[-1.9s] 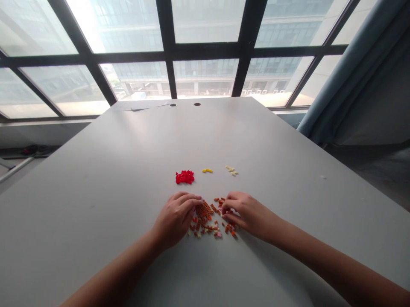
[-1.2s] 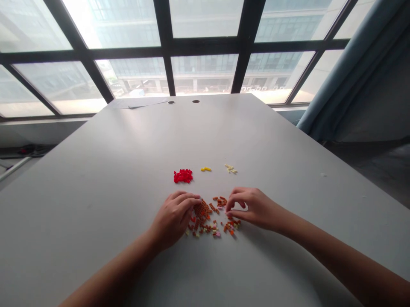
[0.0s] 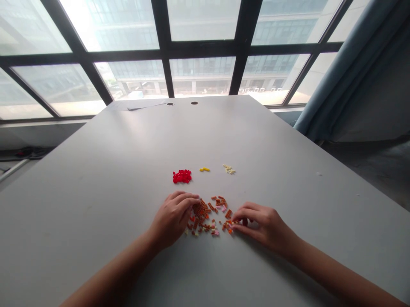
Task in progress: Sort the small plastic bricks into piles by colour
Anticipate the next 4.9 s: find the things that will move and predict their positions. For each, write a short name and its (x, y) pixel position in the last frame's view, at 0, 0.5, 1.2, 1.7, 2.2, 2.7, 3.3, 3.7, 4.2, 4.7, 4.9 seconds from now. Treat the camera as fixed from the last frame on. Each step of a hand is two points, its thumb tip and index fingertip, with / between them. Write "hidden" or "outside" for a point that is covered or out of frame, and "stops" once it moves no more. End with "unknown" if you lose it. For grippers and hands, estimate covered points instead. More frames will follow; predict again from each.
small cream brick: (236, 225) (236, 226) (239, 223) (228, 171) (229, 178) (229, 178) (228, 174) (227, 172) (229, 172) hidden hidden
small cream brick: hidden hidden hidden hidden (226, 224) (226, 221) (227, 176) hidden hidden hidden hidden
right hand: (233, 226)/(234, 227) (238, 227)/(237, 227) (244, 223)/(237, 224) (232, 172)/(229, 172) (231, 223)/(227, 226) (229, 223)/(227, 226) (228, 178)/(227, 176) (227, 173)/(230, 174) (215, 225)/(215, 223) (215, 221)/(215, 224) (214, 218)/(216, 222)

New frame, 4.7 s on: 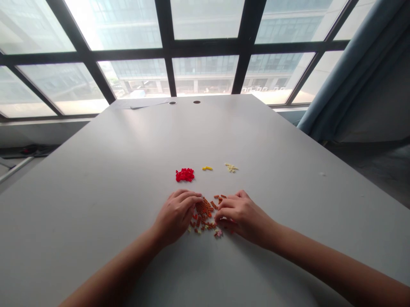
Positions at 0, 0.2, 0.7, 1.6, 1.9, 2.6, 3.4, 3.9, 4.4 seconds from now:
small cream brick: (216, 222) (216, 222) (237, 166) (238, 170) (238, 170) (238, 170) hidden hidden hidden
small cream brick: hidden hidden (216, 226) (216, 226) (216, 226) (216, 227) (235, 170) hidden hidden
small cream brick: hidden hidden hidden (189, 231) (189, 231) (189, 231) hidden hidden (176, 210)
left hand: (195, 203)/(204, 202) (195, 203)/(205, 201) (193, 204)/(205, 202) (195, 204)/(204, 201) (194, 204)/(204, 201) (194, 204)/(204, 202) (195, 213)/(197, 211) (186, 230)/(187, 230) (174, 209)/(174, 211)
right hand: (218, 220)/(218, 223) (217, 217)/(219, 221) (239, 165)/(235, 166) (224, 218)/(221, 221) (223, 213)/(223, 214) (219, 226)/(218, 227) (237, 171)/(236, 172) (205, 228)/(205, 229) (207, 231)/(203, 233)

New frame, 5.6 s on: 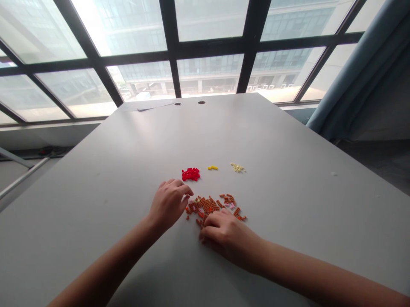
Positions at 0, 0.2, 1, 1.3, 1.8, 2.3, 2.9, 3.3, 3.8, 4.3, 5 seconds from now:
heap of orange-brown bricks: (209, 207) (209, 207) (209, 207) (209, 207) (209, 207) (209, 207) (209, 207) (209, 207) (209, 207) (210, 211) (217, 224)
small cream brick: (201, 240) (208, 226) (231, 183) (237, 171) hidden hidden hidden hidden hidden hidden hidden
small cream brick: (192, 198) (191, 198) (194, 199) (196, 199) (229, 166) hidden hidden hidden hidden hidden hidden
small cream brick: hidden hidden hidden hidden hidden (202, 199) (202, 201) (231, 172) hidden hidden hidden
left hand: (187, 195)/(192, 196) (186, 196)/(192, 196) (191, 199)/(194, 201) (192, 197)/(193, 200) (226, 167)/(226, 169) (211, 175)/(213, 176) (199, 201)/(201, 202) (227, 173)/(228, 171) (210, 179)/(213, 178) (196, 212)/(207, 198) (202, 232)/(218, 215)
right hand: (205, 237)/(203, 240) (204, 237)/(202, 242) (216, 216)/(215, 220) (239, 172)/(238, 174) (250, 164)/(247, 164) (246, 168)/(243, 168) (245, 169)/(242, 169) (246, 169)/(244, 169) (242, 172)/(237, 166) (222, 203)/(209, 195) (231, 226)/(217, 215)

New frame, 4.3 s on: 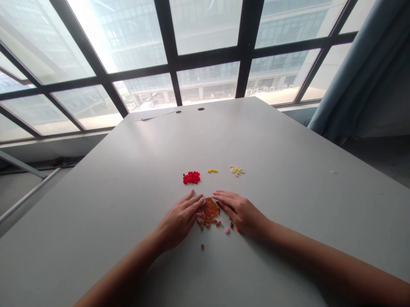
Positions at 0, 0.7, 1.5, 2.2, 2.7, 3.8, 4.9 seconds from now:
heap of orange-brown bricks: (211, 212) (218, 224) (210, 234) stops
small pink brick: hidden hidden hidden (196, 222) (198, 223) (188, 193) (189, 193)
left hand: (198, 212)/(207, 199) (203, 231)/(218, 215) (193, 224)/(198, 216) (191, 219)/(196, 215) (195, 223)/(200, 217) (187, 193)/(190, 191) (197, 232)/(201, 229)
right hand: (222, 203)/(210, 197) (231, 226)/(217, 215) (220, 210)/(211, 210) (221, 211)/(212, 211) (216, 208)/(210, 210) (216, 208)/(210, 212) (209, 232)/(206, 230)

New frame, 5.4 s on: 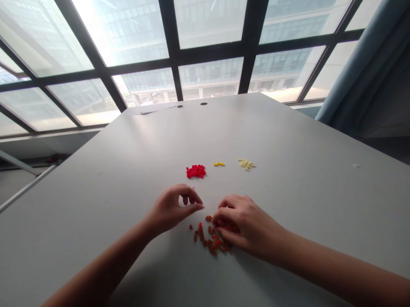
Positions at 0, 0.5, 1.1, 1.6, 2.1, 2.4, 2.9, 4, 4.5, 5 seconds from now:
small pink brick: (203, 206) (193, 190) hidden hidden hidden (193, 191) hidden hidden hidden hidden
small pink brick: hidden hidden (214, 227) (214, 209) (208, 201) (191, 189) hidden hidden hidden hidden
small pink brick: hidden hidden hidden hidden hidden (248, 232) hidden (250, 239) (245, 236) (211, 196)
left hand: (202, 207)/(200, 207) (191, 187)/(192, 187) (197, 195)/(197, 194) (208, 208)/(206, 206) (204, 200)/(204, 201) (188, 187)/(188, 184) (202, 199)/(201, 200) (202, 200)/(202, 201) (199, 196)/(199, 198) (183, 185)/(181, 187)
right hand: (218, 228)/(215, 227) (217, 224)/(217, 224) (219, 228)/(214, 226) (218, 207)/(216, 209) (220, 204)/(218, 205) (243, 236)/(244, 241) (243, 232)/(243, 237) (256, 241)/(245, 244) (247, 234)/(249, 246) (217, 197)/(211, 200)

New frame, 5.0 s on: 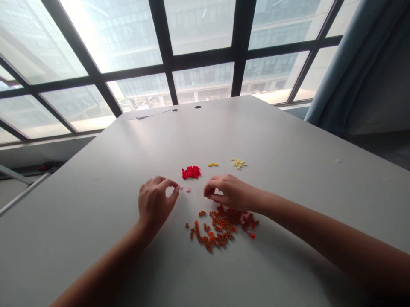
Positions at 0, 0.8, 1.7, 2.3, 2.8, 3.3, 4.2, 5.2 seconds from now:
heap of orange-brown bricks: (222, 226) (222, 226) (222, 226) (234, 221) (234, 227) stops
small pink brick: (206, 195) (191, 191) hidden hidden hidden hidden hidden hidden
small pink brick: (244, 218) (244, 218) (243, 219) (243, 211) (244, 203) (236, 211) (191, 189) (190, 190)
left hand: (178, 186)/(176, 188) (183, 191)/(185, 190) (198, 199)/(198, 200) (237, 223)/(236, 219) (231, 210)/(232, 209) (235, 212)/(233, 212) (192, 191)/(192, 191) (187, 190)/(184, 193)
right hand: (211, 196)/(206, 199) (205, 183)/(196, 184) (245, 217)/(241, 221) (249, 215)/(248, 220) (245, 203)/(242, 204) (236, 209)/(244, 207) (237, 220)/(234, 223) (248, 233)/(249, 236)

